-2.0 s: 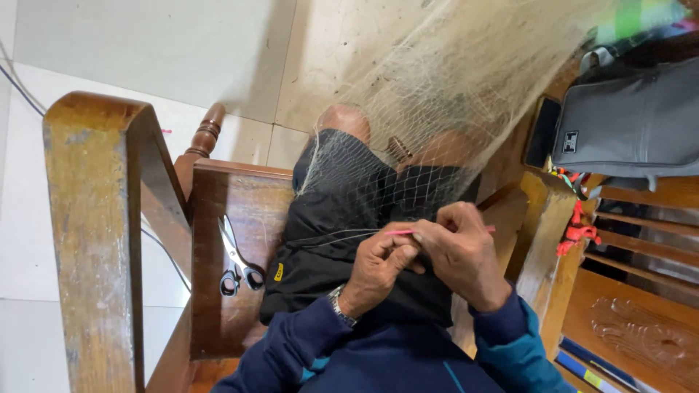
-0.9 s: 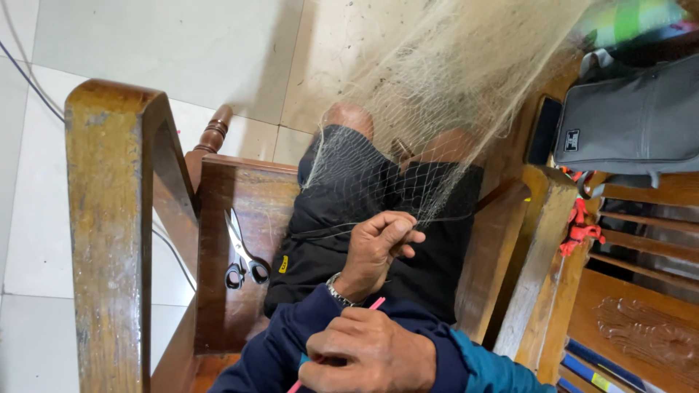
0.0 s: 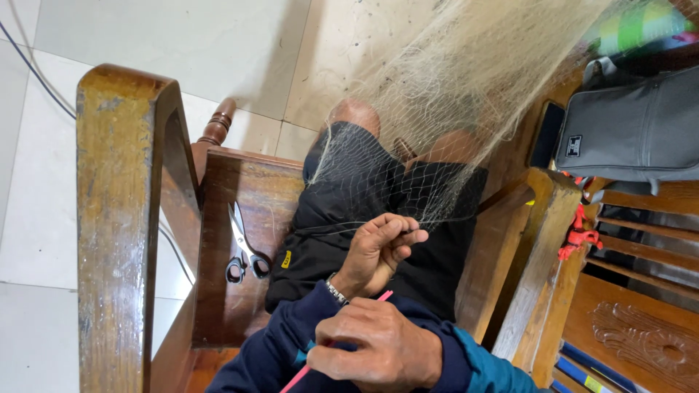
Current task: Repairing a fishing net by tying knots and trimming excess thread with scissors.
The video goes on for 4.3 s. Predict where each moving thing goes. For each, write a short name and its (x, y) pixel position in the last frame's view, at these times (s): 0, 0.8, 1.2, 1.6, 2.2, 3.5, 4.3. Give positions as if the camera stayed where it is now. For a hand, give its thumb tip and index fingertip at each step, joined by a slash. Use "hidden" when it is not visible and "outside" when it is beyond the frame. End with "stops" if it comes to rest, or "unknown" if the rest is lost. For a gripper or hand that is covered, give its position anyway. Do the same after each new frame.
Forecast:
pink netting needle: (333, 345) (322, 350) (322, 351) (321, 356) (276, 335) (270, 330) (262, 338)
right hand: (333, 347)/(313, 356) (293, 381)/(293, 372) (292, 381)/(292, 375) (291, 384)/(291, 377) (277, 346)/(254, 340) (266, 338)/(248, 336) (253, 352)/(230, 351)

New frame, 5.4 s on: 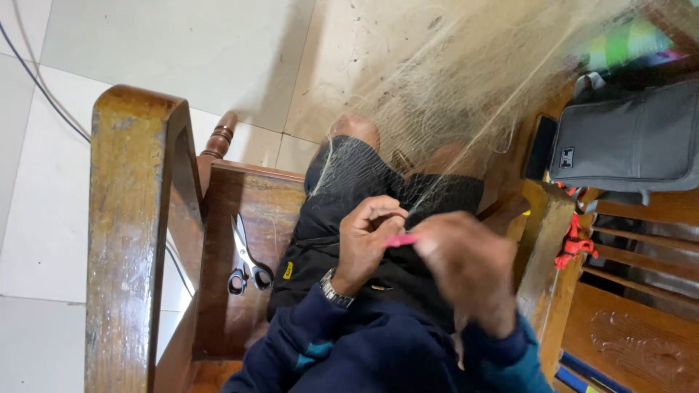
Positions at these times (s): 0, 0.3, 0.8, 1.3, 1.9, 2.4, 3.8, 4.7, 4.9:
pink netting needle: (411, 239) (436, 216) (441, 213) (458, 225) (466, 228) (450, 221) (338, 294) (307, 301) (293, 306)
left hand: (401, 217)/(400, 206) (402, 219)/(397, 203) (396, 215)/(390, 200) (416, 225)/(411, 207) (424, 229)/(416, 210) (414, 224)/(408, 209) (415, 234)/(419, 226) (417, 231)/(415, 237) (415, 234)/(411, 241)
right hand: (417, 241)/(414, 239) (446, 218)/(440, 211) (451, 213)/(443, 206) (422, 225)/(420, 217) (440, 222)/(442, 218) (452, 221)/(456, 216) (364, 286)/(332, 283) (328, 296)/(303, 293) (311, 302)/(291, 298)

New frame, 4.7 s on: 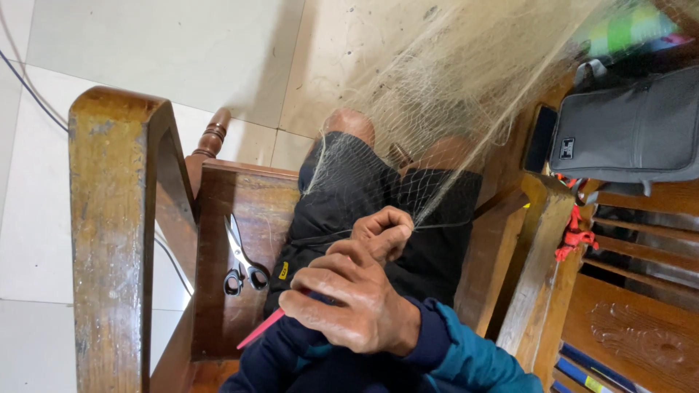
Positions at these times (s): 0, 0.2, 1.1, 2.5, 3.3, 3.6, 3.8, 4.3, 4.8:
pink netting needle: (286, 309) (271, 315) (244, 348) (433, 229) (414, 224) (425, 227) (428, 224) (409, 218) (398, 206)
pale fishing net: (446, 96) (445, 96) (440, 92) (445, 86) stops
left hand: (407, 229)/(405, 236) (405, 233)/(401, 239) (402, 228)/(399, 234) (403, 232)/(404, 232) (401, 231)/(407, 230) (399, 228)/(406, 228) (399, 228)/(406, 227) (406, 225)/(409, 222) (403, 218)/(403, 221)
right hand: (307, 303)/(284, 300) (289, 310)/(271, 305) (245, 373)/(213, 358) (442, 229)/(435, 219) (417, 224)/(421, 219) (427, 225)/(432, 222) (430, 221)/(435, 220) (419, 217)/(419, 214) (395, 214)/(403, 185)

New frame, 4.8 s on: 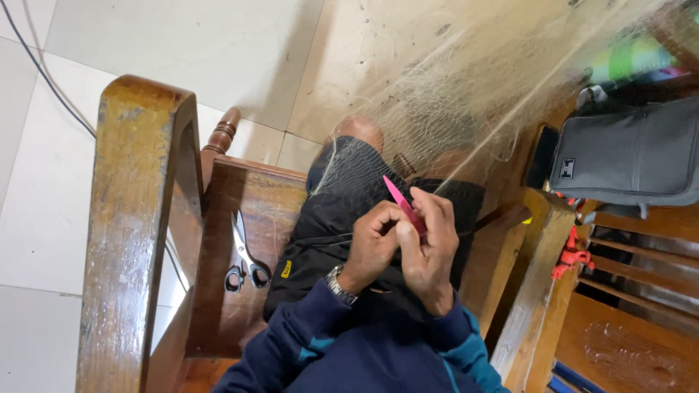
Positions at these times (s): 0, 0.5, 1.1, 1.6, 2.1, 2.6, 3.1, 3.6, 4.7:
pink netting needle: (408, 211) (426, 230) outside outside (446, 245) (448, 247) (441, 246) (382, 260) (326, 378)
pale fishing net: (459, 96) (466, 120) (456, 136) (458, 140) (459, 135) (464, 135) (459, 132) (459, 126) (460, 133)
left hand: (411, 224)/(411, 227) (419, 238)/(420, 239) (415, 241)/(415, 245) (416, 245)/(413, 252) (413, 245)/(413, 246) (419, 247)/(420, 248) (418, 245)/(419, 247) (404, 245)/(414, 234) (414, 254)/(421, 252)
right hand: (406, 218)/(415, 191) (419, 230)/(418, 225) outside outside (452, 248)/(448, 241) (455, 251)/(452, 242) (448, 250)/(444, 240) (408, 258)/(397, 256) (341, 365)/(330, 358)

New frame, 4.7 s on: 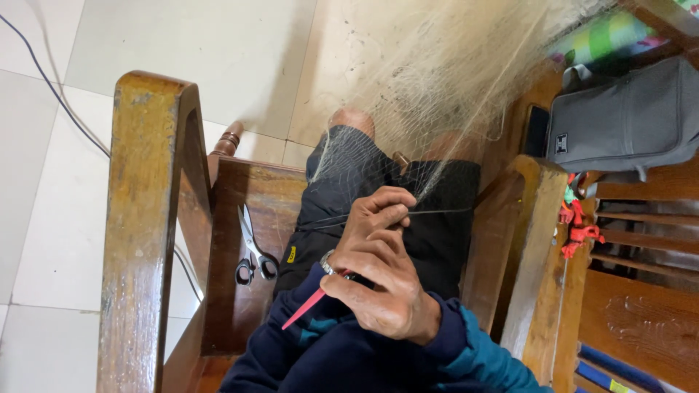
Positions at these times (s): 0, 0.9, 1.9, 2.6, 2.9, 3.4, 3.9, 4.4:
pink netting needle: (321, 293) (307, 284) (284, 288) (241, 279) (238, 281) (226, 285) (328, 227) (429, 205)
left hand: (406, 209)/(413, 206) (403, 197)/(401, 209) (400, 202)/(399, 211) (397, 198)/(397, 210) (397, 199)/(397, 211) (402, 198)/(400, 209) (394, 203)/(393, 210) (402, 212)/(401, 218)
right hand: (334, 277)/(325, 278) (324, 269)/(312, 273) (297, 278)/(288, 279) (261, 272)/(244, 267) (257, 268)/(241, 270) (251, 280)/(228, 270) (356, 217)/(341, 215) (438, 205)/(436, 200)

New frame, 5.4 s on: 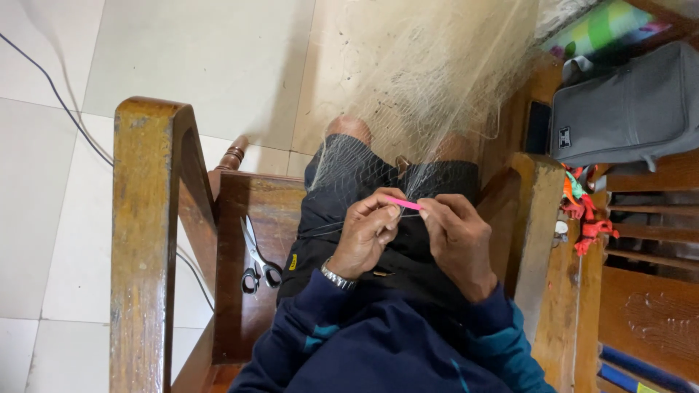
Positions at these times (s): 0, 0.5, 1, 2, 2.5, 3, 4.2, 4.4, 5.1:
pink netting needle: (415, 206) (400, 199) (415, 209) (516, 269) (416, 381) (339, 380) (236, 257) (234, 267) (239, 318)
left hand: (397, 209)/(401, 211) (404, 213)/(406, 211) (404, 210)/(403, 212) (403, 211)/(400, 220) (402, 212)/(403, 219) (396, 209)/(396, 220) (397, 210)/(398, 210) (398, 208)/(399, 209) (386, 211)/(383, 219)
right hand: (422, 209)/(417, 201) (401, 198)/(400, 190) (427, 208)/(421, 203) (499, 275)/(481, 267) (415, 377)/(389, 382) (344, 381)/(318, 379) (240, 256)/(228, 254) (236, 272)/(226, 266) (247, 316)/(242, 296)

